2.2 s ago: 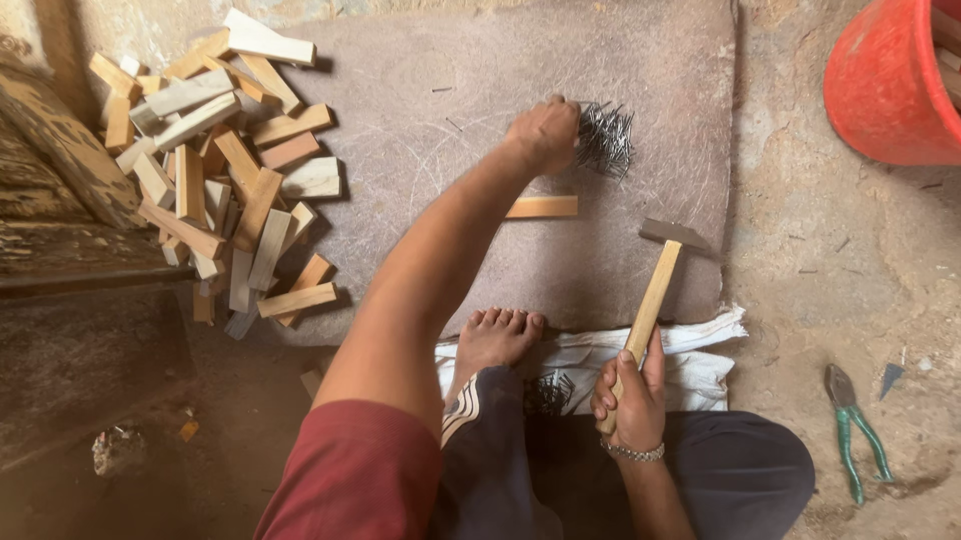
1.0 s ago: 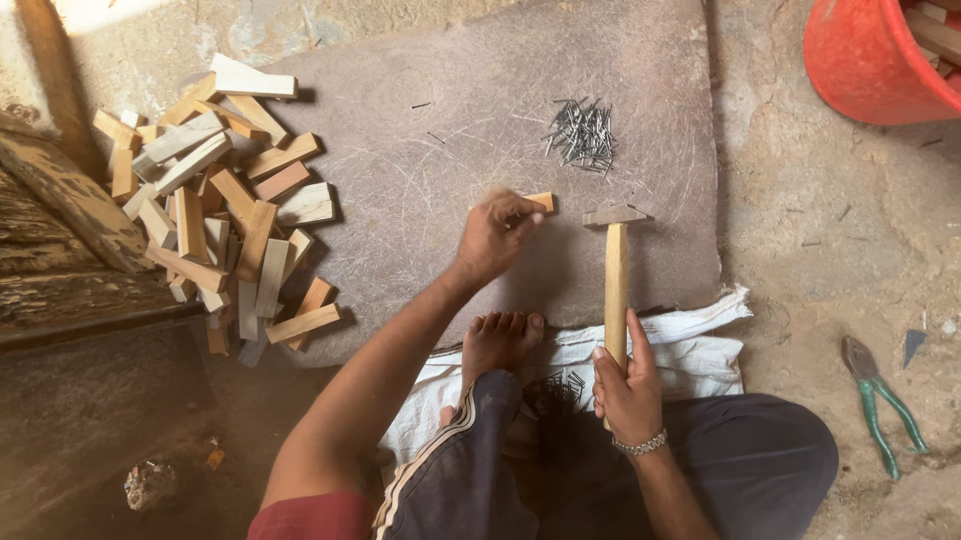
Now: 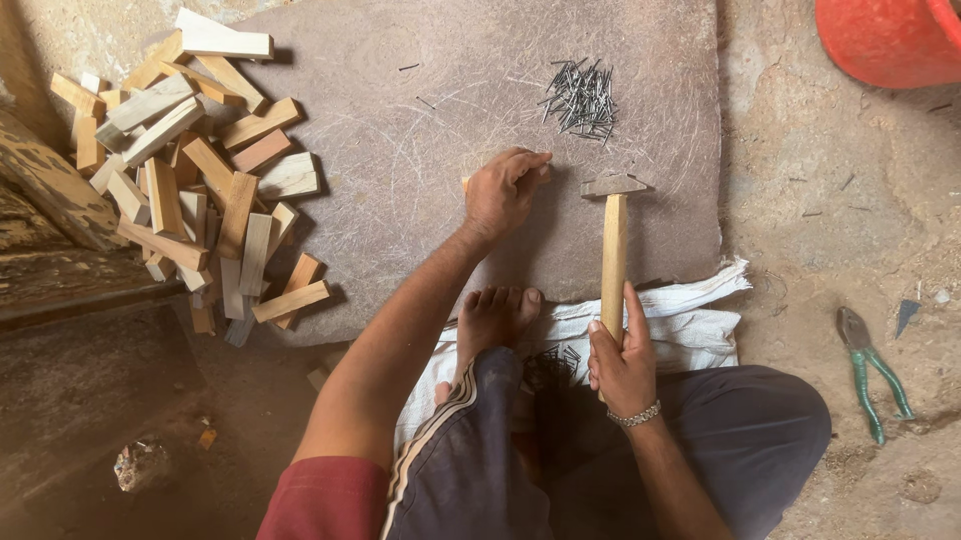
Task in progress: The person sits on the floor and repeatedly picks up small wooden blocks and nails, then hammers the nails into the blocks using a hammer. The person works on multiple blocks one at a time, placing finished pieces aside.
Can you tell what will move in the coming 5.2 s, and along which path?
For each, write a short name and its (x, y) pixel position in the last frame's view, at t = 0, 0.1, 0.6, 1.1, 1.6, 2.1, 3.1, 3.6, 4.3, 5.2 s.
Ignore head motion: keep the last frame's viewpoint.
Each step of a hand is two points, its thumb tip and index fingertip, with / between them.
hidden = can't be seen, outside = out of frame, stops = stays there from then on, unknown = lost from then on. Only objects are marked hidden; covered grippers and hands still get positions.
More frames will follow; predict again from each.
hammer with wooden handle: (614, 266) (611, 263) (589, 240) (576, 232) (572, 236) (638, 267) (634, 271) (591, 267) (605, 271) (573, 226)
small steel nail: hidden hidden hidden hidden hidden hidden hidden (531, 146) (544, 163) (539, 166)
left hand: (542, 168)/(546, 162) (545, 170)/(547, 162) (542, 174)/(545, 151) (541, 175)/(516, 115) (518, 186)/(509, 119) (500, 162)/(480, 150) (541, 115)/(537, 117) (530, 154)/(529, 139) (534, 162)/(540, 159) (537, 172)/(514, 124)
right hand: (591, 326)/(628, 285) (589, 326)/(625, 283) (577, 310)/(609, 265) (574, 303)/(599, 258) (573, 307)/(595, 266) (612, 333)/(648, 294) (610, 331)/(649, 291) (580, 327)/(609, 286) (587, 333)/(619, 291) (565, 292)/(595, 244)

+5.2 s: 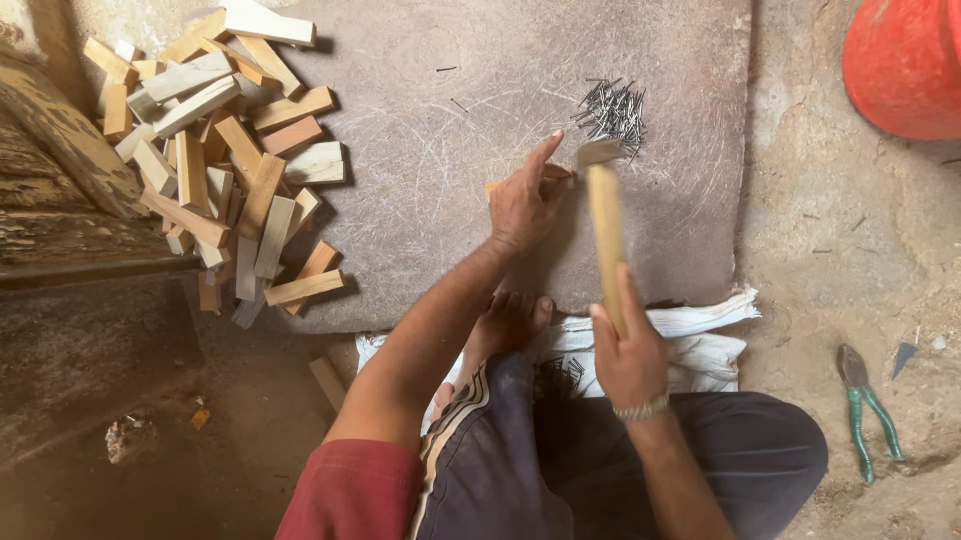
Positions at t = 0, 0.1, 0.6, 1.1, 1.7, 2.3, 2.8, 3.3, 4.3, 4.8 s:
hammer with wooden handle: (608, 237) (606, 234) (612, 241) (652, 297) (612, 263) (647, 281) (637, 303) (648, 303) (621, 261) (647, 292)
light orange wooden block: (530, 185) (530, 183) (536, 179) (556, 168) hidden hidden hidden hidden hidden hidden
reddish wooden block: (291, 137) (291, 137) (291, 137) (291, 137) (291, 137) (317, 123) (555, 156) (553, 186) (553, 186) (526, 179)
left hand: (568, 180)/(553, 131) (569, 182)/(551, 130) (544, 182)/(545, 136) (539, 181)/(540, 179) (709, 97)/(714, 48) (337, 124)/(334, 114) (556, 159)/(558, 150) (577, 138)/(573, 148) (557, 177)/(566, 163) (562, 164)/(568, 161)
right hand: (594, 302)/(629, 258) (600, 308)/(630, 266) (603, 311)/(629, 275) (630, 350)/(662, 316) (604, 319)/(589, 297) (602, 316)/(587, 299) (628, 335)/(605, 320) (636, 339)/(614, 324) (601, 320)/(628, 298) (637, 336)/(625, 318)

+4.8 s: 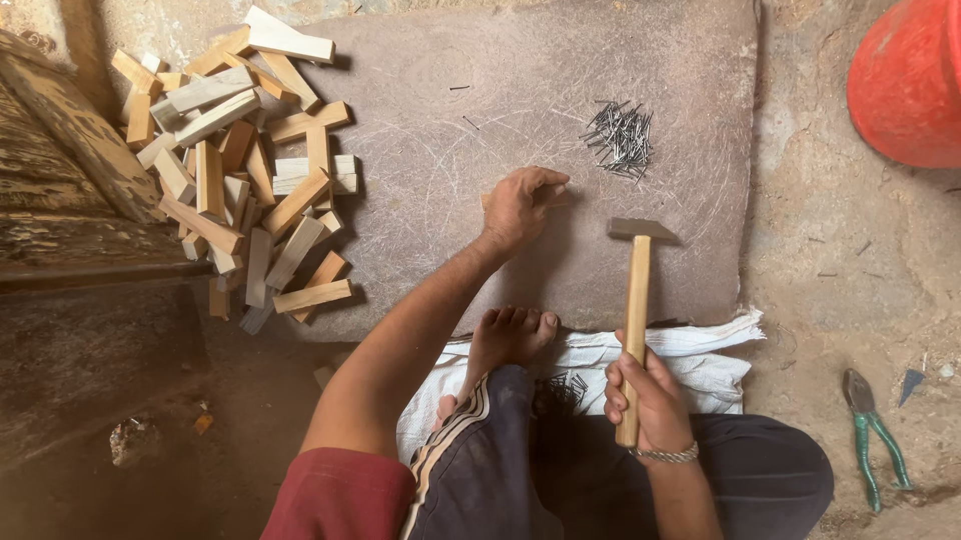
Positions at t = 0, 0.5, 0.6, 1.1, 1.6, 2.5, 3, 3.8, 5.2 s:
hammer with wooden handle: (637, 312) (638, 316) (635, 316) (618, 244) (690, 232) (649, 328) (647, 322) (635, 304) (629, 305)
reddish wooden block: (522, 198) (528, 201) (525, 202) (528, 199) (527, 197) (549, 215) (554, 209) (554, 209) (525, 197)
small steel nail: hidden hidden hidden hidden hidden hidden hidden (596, 148) (566, 187)
left hand: (557, 185)/(563, 182) (559, 187)/(565, 185) (559, 188)/(564, 185) (563, 201)/(555, 150) (552, 204)/(538, 139) (514, 200)/(486, 196) (587, 176)/(580, 183) (592, 148)/(592, 156) (563, 190)/(565, 185)
right hand: (625, 356)/(614, 337) (636, 349)/(628, 319) (630, 348)/(637, 309) (601, 315)/(636, 272) (633, 317)/(679, 282) (625, 361)/(666, 324) (619, 360)/(659, 323) (610, 347)/(645, 309) (606, 348)/(645, 305)

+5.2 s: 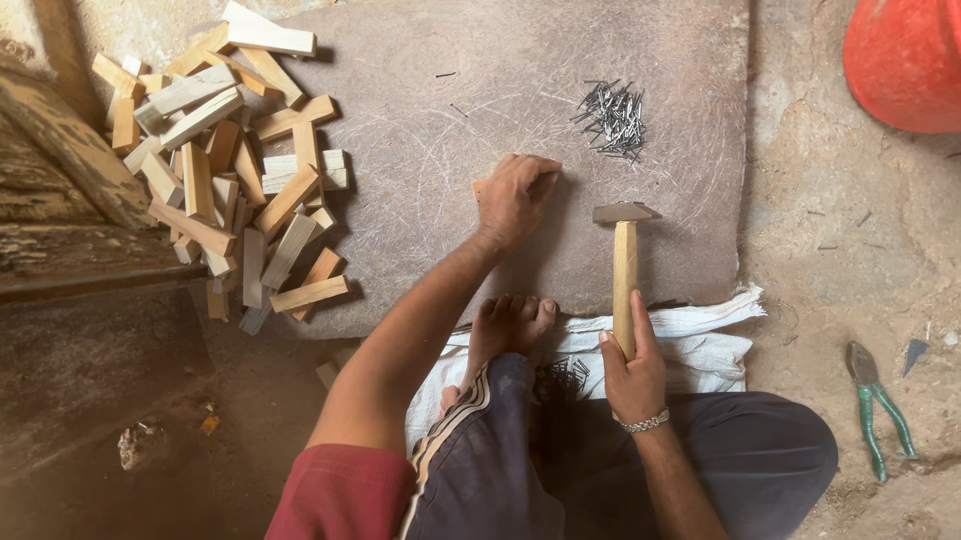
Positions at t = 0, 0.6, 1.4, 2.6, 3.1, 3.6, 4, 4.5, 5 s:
hammer with wooden handle: (625, 288) (585, 227) (632, 315) (613, 275) (618, 287) (627, 313) (651, 305) stops
reddish wooden block: (517, 185) (515, 186) (538, 186) hidden hidden hidden hidden hidden hidden
tan wooden block: hidden hidden hidden hidden (284, 79) (509, 172) (531, 216) (539, 201) (539, 201)
white wooden block: (273, 39) (273, 39) (273, 39) outside (221, 24) (270, 65) stops
small steel nail: hidden hidden hidden hidden hidden hidden (532, 167) (532, 167) (532, 147)
left hand: (554, 176)/(555, 170) (551, 183)/(536, 134) (532, 196)/(528, 188) (271, 57)/(257, 0) (299, 69)/(294, 54) (487, 165)/(485, 134) (512, 221)/(498, 196) (515, 172)/(509, 179) (530, 159)/(526, 150)
right hand: (604, 332)/(641, 287) (582, 289)/(604, 238) (617, 355)/(649, 311) (601, 325)/(624, 286) (606, 319)/(629, 281) (616, 352)/(636, 310) (636, 344)/(660, 304) (638, 343)/(661, 302) (621, 344)/(659, 303)

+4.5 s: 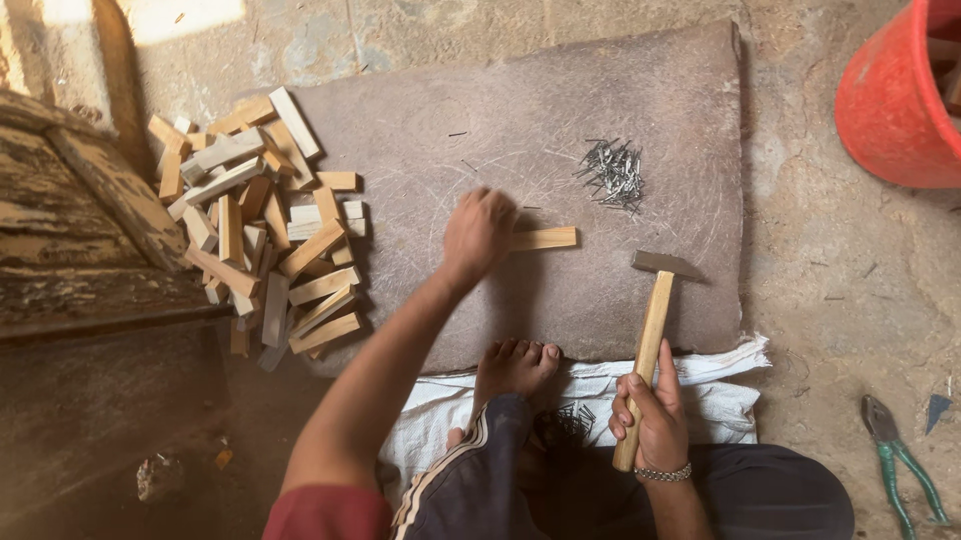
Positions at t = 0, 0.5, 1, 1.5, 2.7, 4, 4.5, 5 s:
hammer with wooden handle: (650, 339) (647, 333) (602, 299) (633, 349) (634, 341) (619, 293) (657, 347) (654, 346)
tan wooden block: (538, 239) (538, 239) (538, 239) (538, 239) (533, 236) (524, 234) (531, 270) (555, 244)
small steel nail: (532, 207) (533, 188) (522, 181) (561, 252) (572, 227) hidden hidden hidden
left hand: (515, 210)/(510, 217) (530, 199)/(528, 190) (521, 191)/(521, 193) (552, 259)/(562, 253) (568, 227)/(573, 218) (553, 242)/(558, 189) (522, 236)/(498, 230) (557, 250)/(551, 229)
right hand: (634, 378)/(660, 338) (618, 378)/(657, 338) (582, 345)/(611, 301) (610, 391)/(648, 348) (613, 384)/(649, 342) (604, 350)/(630, 311) (632, 391)/(666, 353) (628, 386)/(664, 349)

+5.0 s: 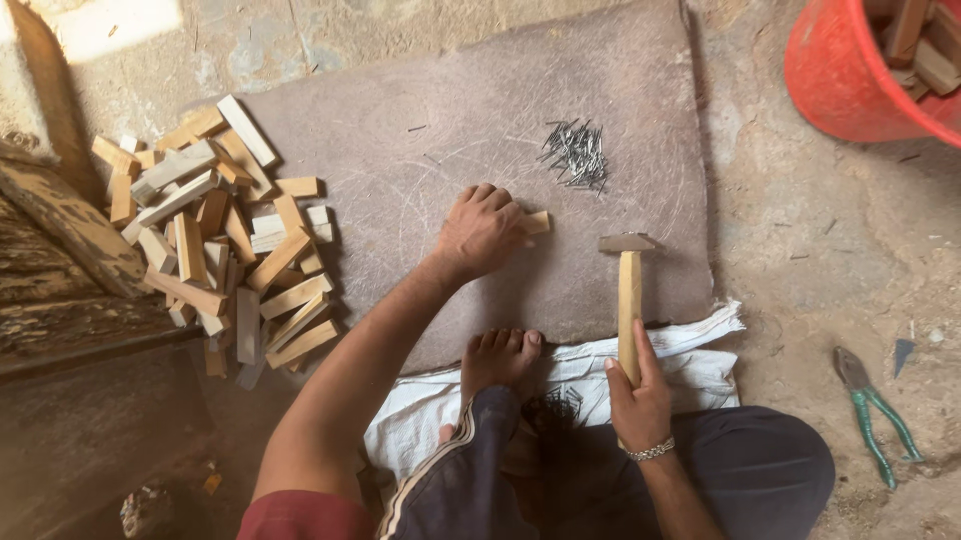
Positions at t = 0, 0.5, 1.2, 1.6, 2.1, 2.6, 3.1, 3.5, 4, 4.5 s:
hammer with wooden handle: (629, 318) (633, 316) (569, 275) (612, 319) (610, 315) (598, 303) (572, 248) (559, 256) (617, 328) (598, 322)
tan wooden block: (518, 226) (498, 230) (498, 230) (492, 220) (499, 216) (484, 220) (471, 220) (472, 219) (519, 193) outside
small steel nail: hidden hidden (516, 249) (533, 210) (528, 202) (531, 206) hidden hidden hidden hidden
left hand: (526, 234)/(519, 214) (573, 190)/(567, 177) (509, 256)/(519, 244) (526, 212)/(532, 206) (519, 208)/(527, 196) (526, 209)/(529, 198) (525, 213)/(508, 167) (513, 221)/(503, 168) (495, 221)/(496, 211) (750, 136)/(737, 93)
right hand: (609, 360)/(640, 320) (610, 361)/(641, 322) (565, 327)/(580, 283) (595, 367)/(621, 323) (594, 363)/(620, 318) (587, 355)/(608, 308) (575, 314)/(588, 266) (560, 312)/(574, 265) (608, 360)/(630, 321) (592, 360)/(610, 324)

